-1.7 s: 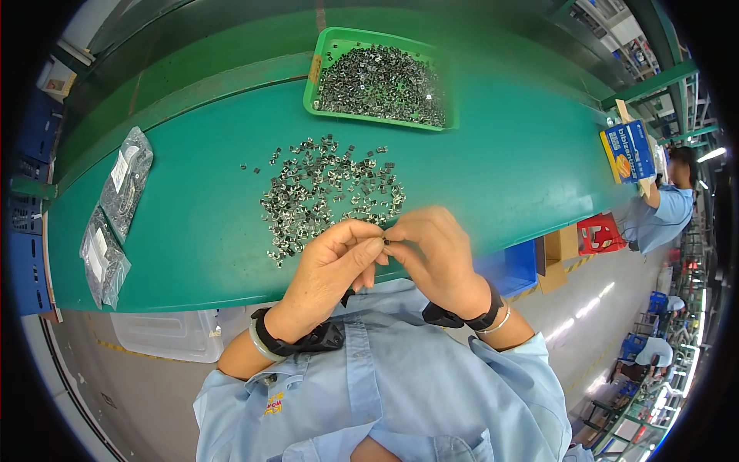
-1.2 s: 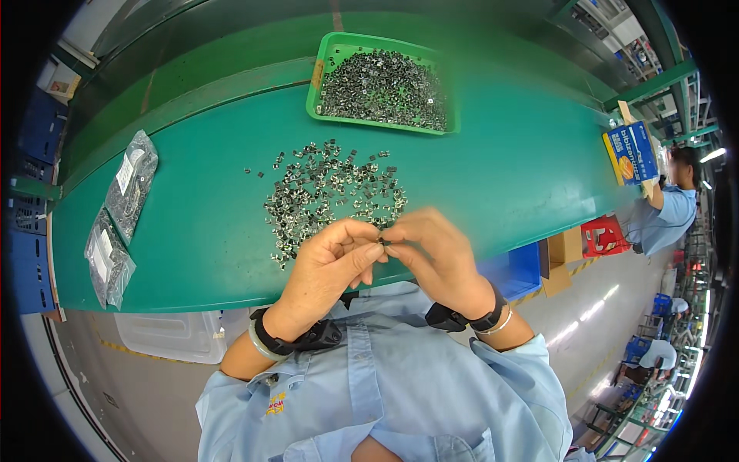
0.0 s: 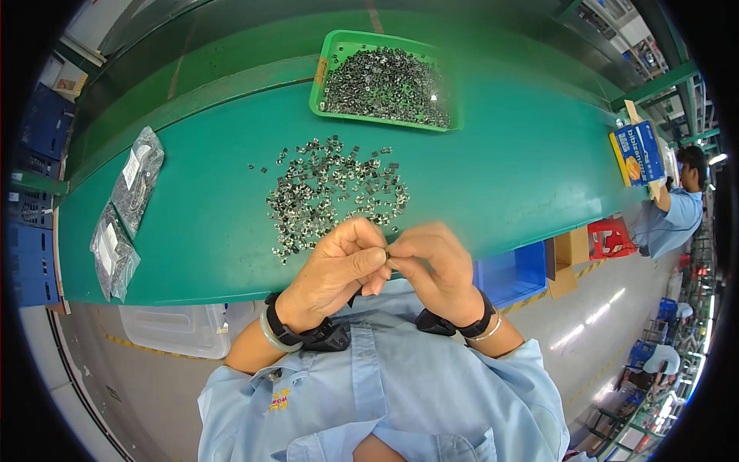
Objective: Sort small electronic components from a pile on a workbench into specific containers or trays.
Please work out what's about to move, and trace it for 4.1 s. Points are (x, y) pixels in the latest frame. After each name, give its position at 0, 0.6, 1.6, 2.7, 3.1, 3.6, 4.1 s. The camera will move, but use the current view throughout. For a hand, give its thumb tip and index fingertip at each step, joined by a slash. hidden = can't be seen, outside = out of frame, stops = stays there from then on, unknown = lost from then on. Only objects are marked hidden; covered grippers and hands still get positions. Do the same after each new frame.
left hand: (376, 248)/(375, 253) (378, 245)/(379, 252) (374, 242)/(379, 254) (328, 231)/(342, 234) (354, 245)/(368, 247) (373, 244)/(390, 243) (374, 238)/(388, 243)
right hand: (391, 259)/(396, 248) (396, 259)/(401, 250) (392, 257)/(398, 251) (418, 242)/(415, 232) (409, 253)/(410, 241) (394, 251)/(398, 240) (395, 252)/(399, 241)

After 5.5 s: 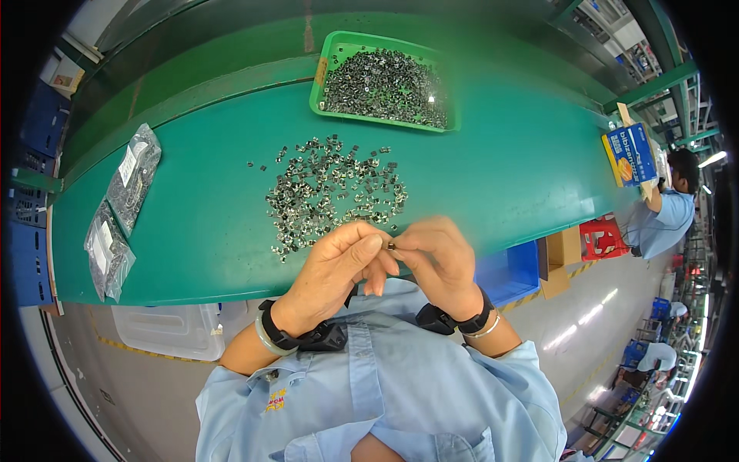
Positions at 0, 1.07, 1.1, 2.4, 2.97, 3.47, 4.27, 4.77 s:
small black and silver component: hidden hidden hidden hidden hidden (420, 210) (389, 236) (379, 237)
left hand: (376, 240)/(385, 246) (375, 243)/(380, 255) (375, 242)/(380, 255) (357, 226)/(371, 227) (358, 239)/(372, 240) unknown
right hand: (395, 252)/(401, 242) (392, 260)/(397, 251) (392, 260)/(398, 251) (422, 151)/(425, 142) (428, 200)/(421, 193) (435, 211)/(430, 202) (403, 243)/(398, 231) (392, 245)/(388, 232)

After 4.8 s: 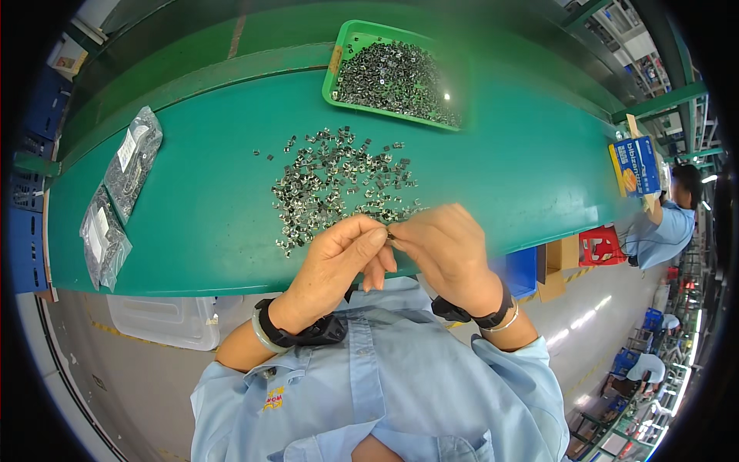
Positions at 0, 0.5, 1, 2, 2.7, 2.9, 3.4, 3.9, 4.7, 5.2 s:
small black and silver component: (390, 236) (392, 236) (396, 238) (407, 246) (404, 255) (405, 253) (420, 229) hidden hidden hidden
left hand: (376, 230)/(387, 242) (378, 229)/(387, 237) (381, 231)/(390, 239) (389, 240)/(396, 247) (391, 245)/(393, 250) (393, 243)/(395, 252) (386, 232)/(396, 241) (371, 229)/(385, 238) (405, 235)/(411, 238) (397, 242)/(402, 240)
right hand: (403, 244)/(401, 231) (401, 241)/(402, 230) (401, 244)/(405, 235) (408, 252)/(417, 242) (404, 261)/(410, 256) (408, 257)/(414, 252) (429, 225)/(433, 224) (452, 170)/(453, 158) (430, 238)/(435, 228) (415, 246)/(423, 235)

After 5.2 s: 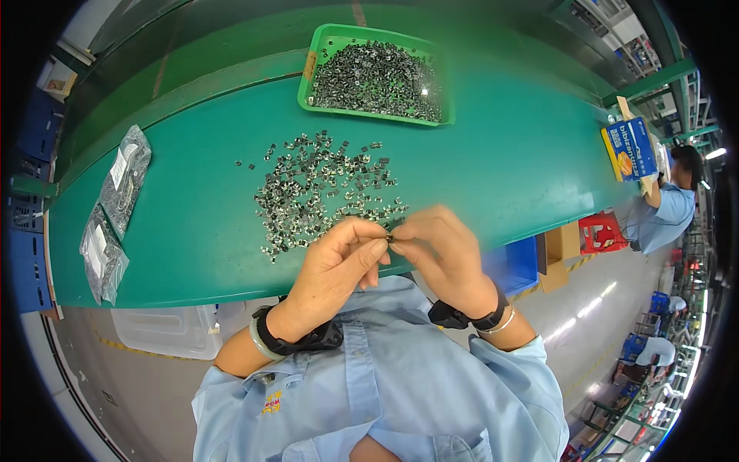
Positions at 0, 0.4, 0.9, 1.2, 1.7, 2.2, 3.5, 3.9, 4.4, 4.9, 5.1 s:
small black and silver component: (389, 238) (386, 242) (389, 251) (393, 260) (397, 255) (392, 262) (390, 251) hidden hidden hidden hidden
small black and silver component: hidden hidden hidden hidden hidden hidden hidden hidden (395, 183) (390, 224) (383, 236)
left hand: (377, 242)/(384, 240) (373, 242)/(384, 240) (377, 246)/(381, 252) (381, 254)/(384, 256) (383, 246)/(384, 253) (379, 251)/(381, 258) (380, 251)/(385, 251) (364, 238)/(378, 235) (367, 240)/(377, 240) (368, 233)/(381, 234) (370, 232)/(380, 233)
right hand: (397, 246)/(402, 234) (397, 247)/(400, 239) (393, 259)/(396, 250) (395, 267)/(401, 255) (400, 261)/(406, 254) (394, 263)/(400, 256) (393, 258)/(397, 250) (427, 100)/(430, 91) (404, 187)/(407, 175) (402, 228)/(389, 200) (395, 239)/(368, 208)

